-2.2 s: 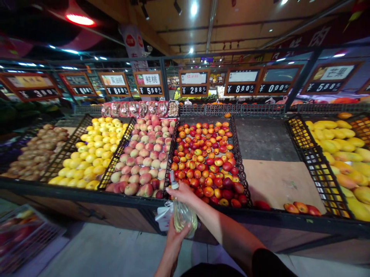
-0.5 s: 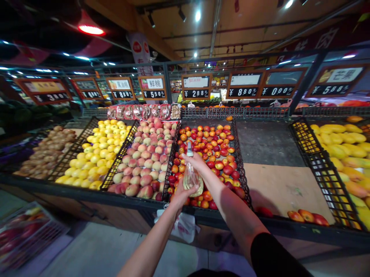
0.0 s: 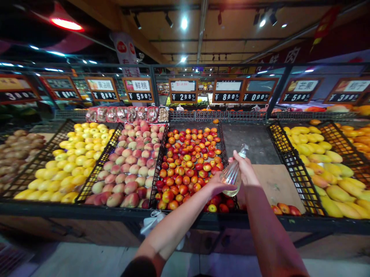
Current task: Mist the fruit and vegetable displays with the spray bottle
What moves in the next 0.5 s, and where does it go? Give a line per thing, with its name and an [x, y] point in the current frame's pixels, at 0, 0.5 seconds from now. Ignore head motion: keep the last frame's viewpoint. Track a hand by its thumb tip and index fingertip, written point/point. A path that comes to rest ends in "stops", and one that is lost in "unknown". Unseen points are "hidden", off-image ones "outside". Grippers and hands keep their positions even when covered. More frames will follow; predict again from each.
clear spray bottle: [232, 174] [187, 164]
left hand: [242, 188]/[236, 174] [198, 175]/[190, 168]
right hand: [230, 149]/[231, 158] [176, 143]/[180, 146]

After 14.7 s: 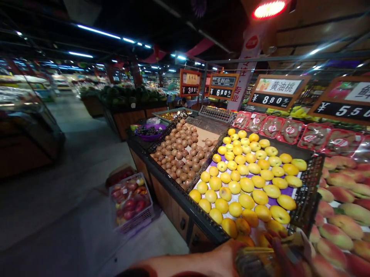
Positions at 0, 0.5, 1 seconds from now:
clear spray bottle: hidden [210, 202] [166, 155]

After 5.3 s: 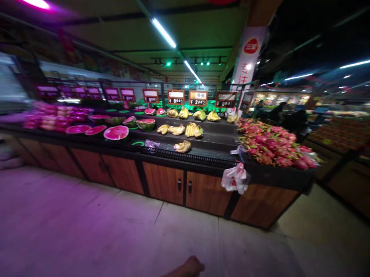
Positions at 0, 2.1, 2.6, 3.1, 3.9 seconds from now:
clear spray bottle: hidden [284, 169] [291, 168] [298, 168] [300, 169]

